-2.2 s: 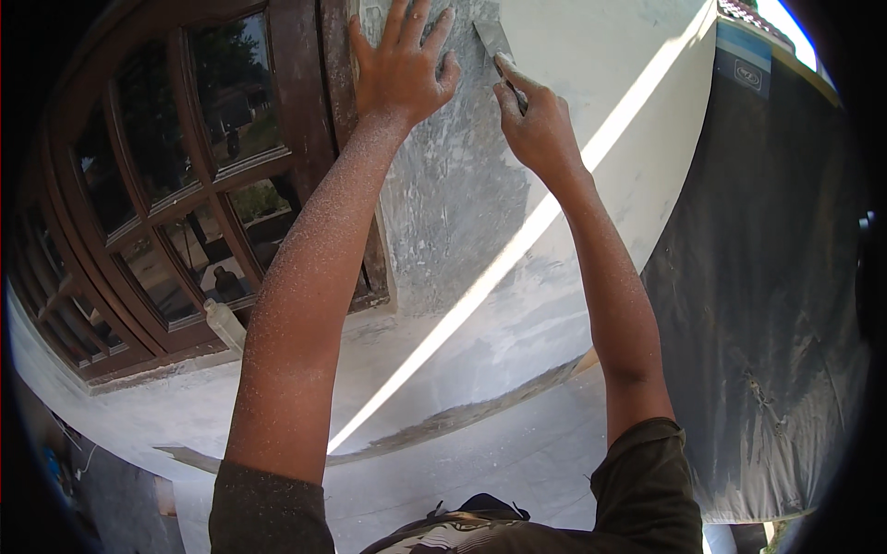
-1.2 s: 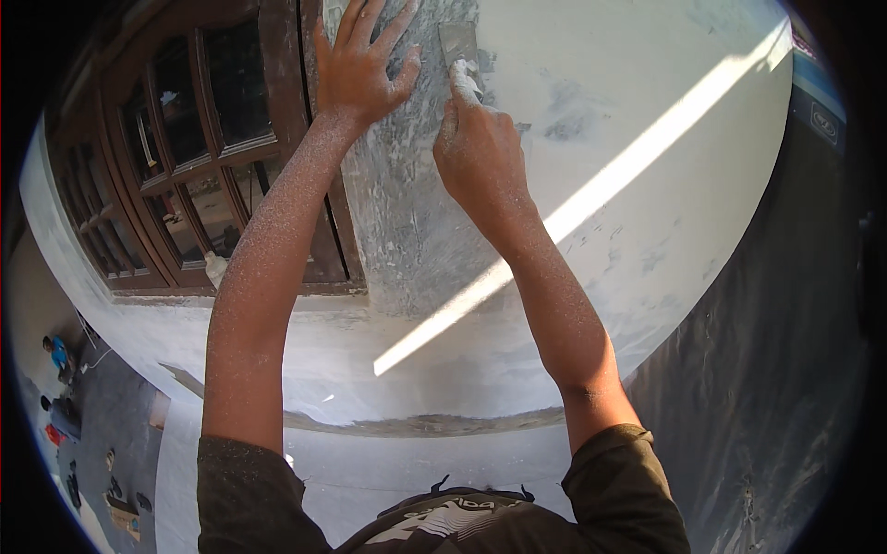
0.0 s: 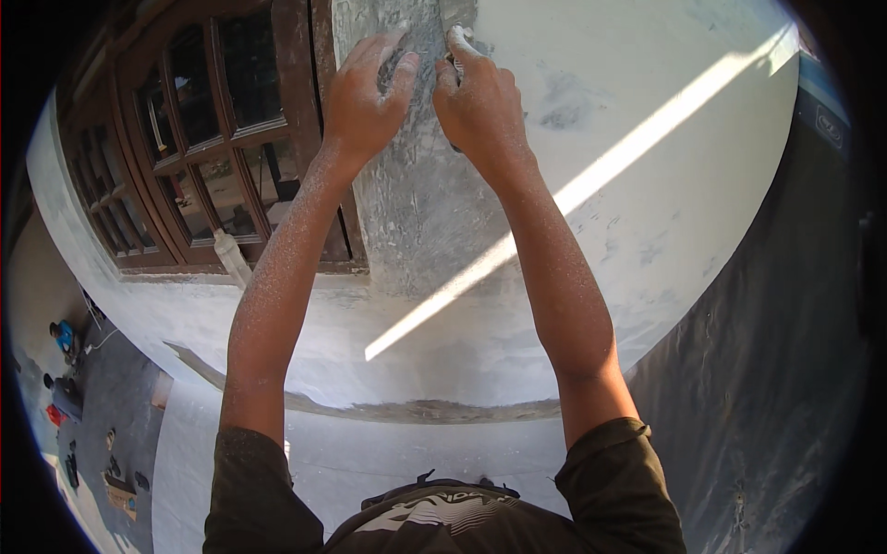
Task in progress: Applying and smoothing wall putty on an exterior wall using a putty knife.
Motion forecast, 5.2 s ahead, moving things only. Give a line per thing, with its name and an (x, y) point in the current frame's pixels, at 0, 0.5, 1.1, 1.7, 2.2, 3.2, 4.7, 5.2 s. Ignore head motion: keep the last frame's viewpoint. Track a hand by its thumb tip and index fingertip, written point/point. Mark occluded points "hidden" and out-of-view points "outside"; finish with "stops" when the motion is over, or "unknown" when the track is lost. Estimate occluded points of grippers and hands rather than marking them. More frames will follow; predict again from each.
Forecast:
metal putty knife: (460, 29) (440, 59) (447, 79) (442, 58) (453, 41) (451, 48) (448, 14) (449, 19)
left hand: (415, 65)/(406, 26) (452, 99)/(428, 75) (457, 112)/(423, 85) (449, 105)/(421, 71) (462, 86)/(434, 54) (457, 82)/(427, 47) (456, 63)/(429, 27) (453, 70)/(431, 45)
right hand: (439, 69)/(452, 44) (444, 63)/(443, 37) (502, 34)/outside (506, 33)/outside (504, 33)/outside (497, 35)/outside stops

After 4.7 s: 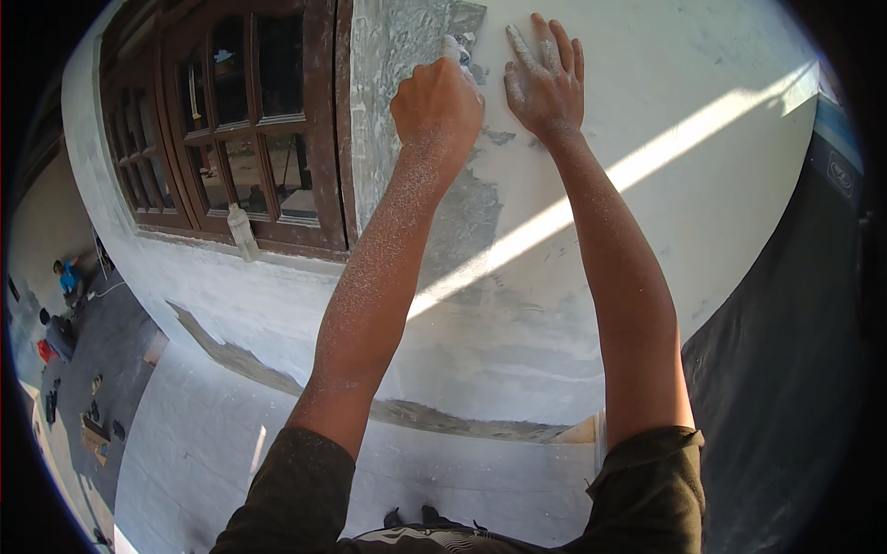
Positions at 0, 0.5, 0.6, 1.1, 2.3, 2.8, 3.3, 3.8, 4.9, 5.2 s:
metal putty knife: (462, 39) (461, 43) (462, 46) (463, 37) (470, 60) (463, 52) (465, 38) (467, 58) stops
left hand: (462, 85)/(443, 49) (459, 91)/(443, 66) (458, 92)/(443, 76) (468, 90)/(453, 78) (473, 102)/(449, 69) (466, 94)/(446, 60) (465, 87)/(443, 52) (465, 103)/(447, 81) (471, 96)/(453, 77) (466, 102)/(445, 62)

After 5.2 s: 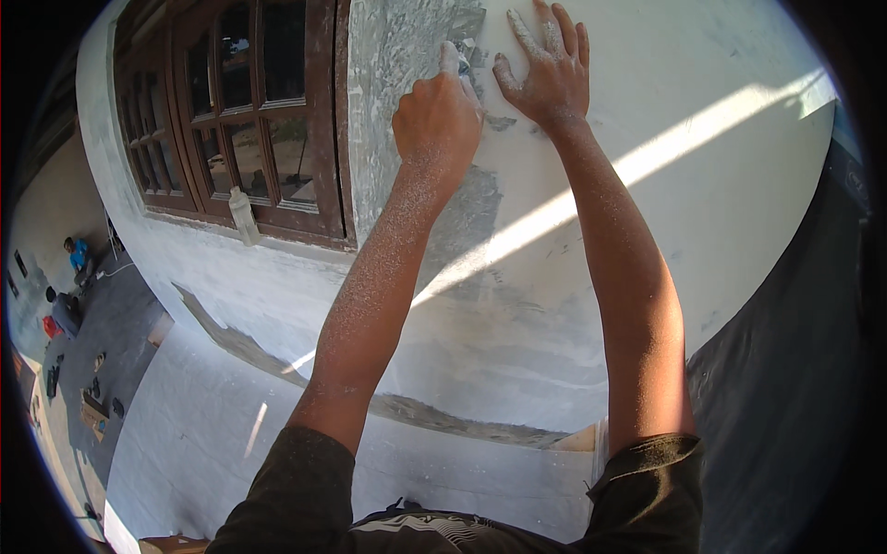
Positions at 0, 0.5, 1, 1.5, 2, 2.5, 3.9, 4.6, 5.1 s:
metal putty knife: (462, 44) (456, 75) (451, 52) (456, 69) (454, 78) (456, 36) (461, 24) (458, 21) (468, 37)
left hand: (461, 85)/(440, 45) (454, 112)/(437, 82) (452, 104)/(435, 65) (453, 114)/(434, 72) (450, 122)/(430, 85) (453, 89)/(436, 51) (458, 78)/(441, 37) (459, 76)/(443, 37) (466, 74)/(448, 41)

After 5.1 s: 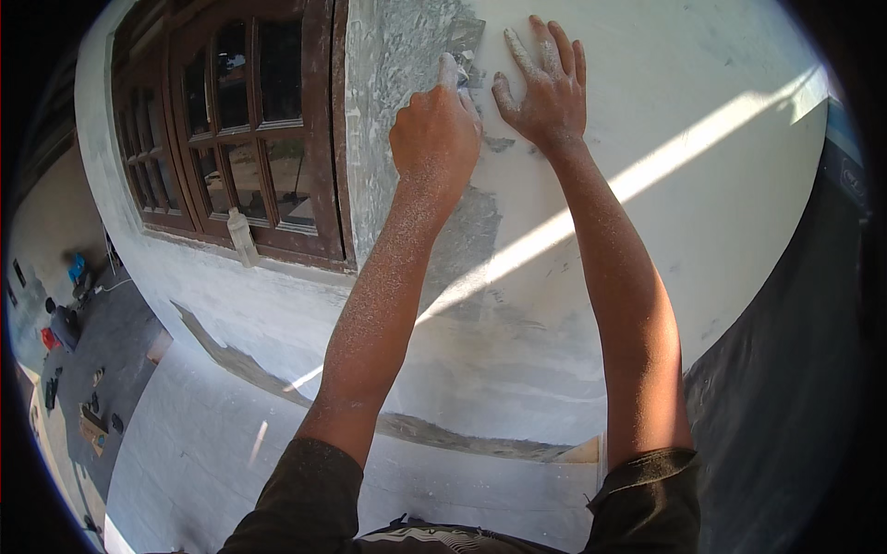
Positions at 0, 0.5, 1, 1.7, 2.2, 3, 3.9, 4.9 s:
metal putty knife: (462, 55) (458, 34) (460, 45) (453, 36) (455, 60) (455, 22) (454, 40) (454, 23)
left hand: (461, 94)/(442, 60) (460, 87)/(442, 68) (458, 95)/(441, 69) (458, 83)/(437, 67) (453, 94)/(432, 63) (455, 72)/(438, 52) stops

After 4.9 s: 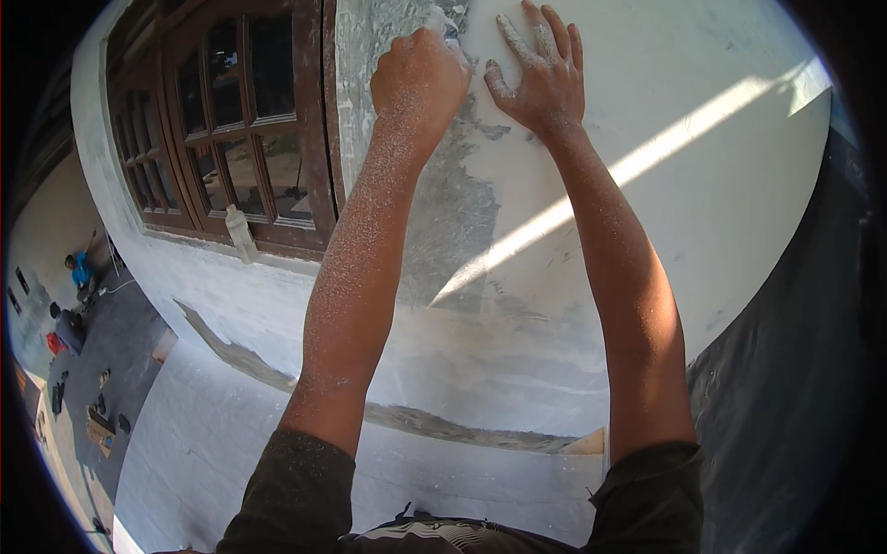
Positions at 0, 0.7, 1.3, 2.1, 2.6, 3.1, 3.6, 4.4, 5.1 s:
left hand: (452, 63)/(434, 41) (457, 65)/(438, 36) (459, 61)/(440, 39) (448, 47)/(430, 32) (442, 58)/(421, 36) (441, 53)/(420, 26) (446, 42)/(427, 14) (440, 43)/(424, 17) (442, 63)/(426, 47)

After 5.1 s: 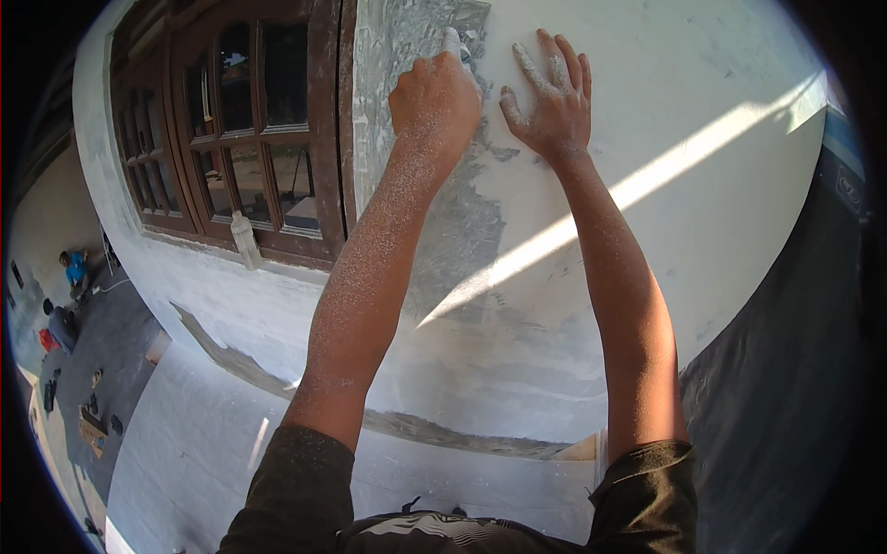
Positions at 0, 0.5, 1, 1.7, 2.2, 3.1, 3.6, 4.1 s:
metal putty knife: (466, 33) (466, 27) (469, 44) (469, 26) (470, 52) (472, 17) (473, 27) (476, 50)
left hand: (459, 81)/(443, 63) (463, 77)/(446, 61) (467, 86)/(448, 62) (467, 78)/(445, 46) (468, 89)/(451, 64) (476, 69)/(451, 29) (474, 77)/(454, 51) (477, 91)/(454, 60)

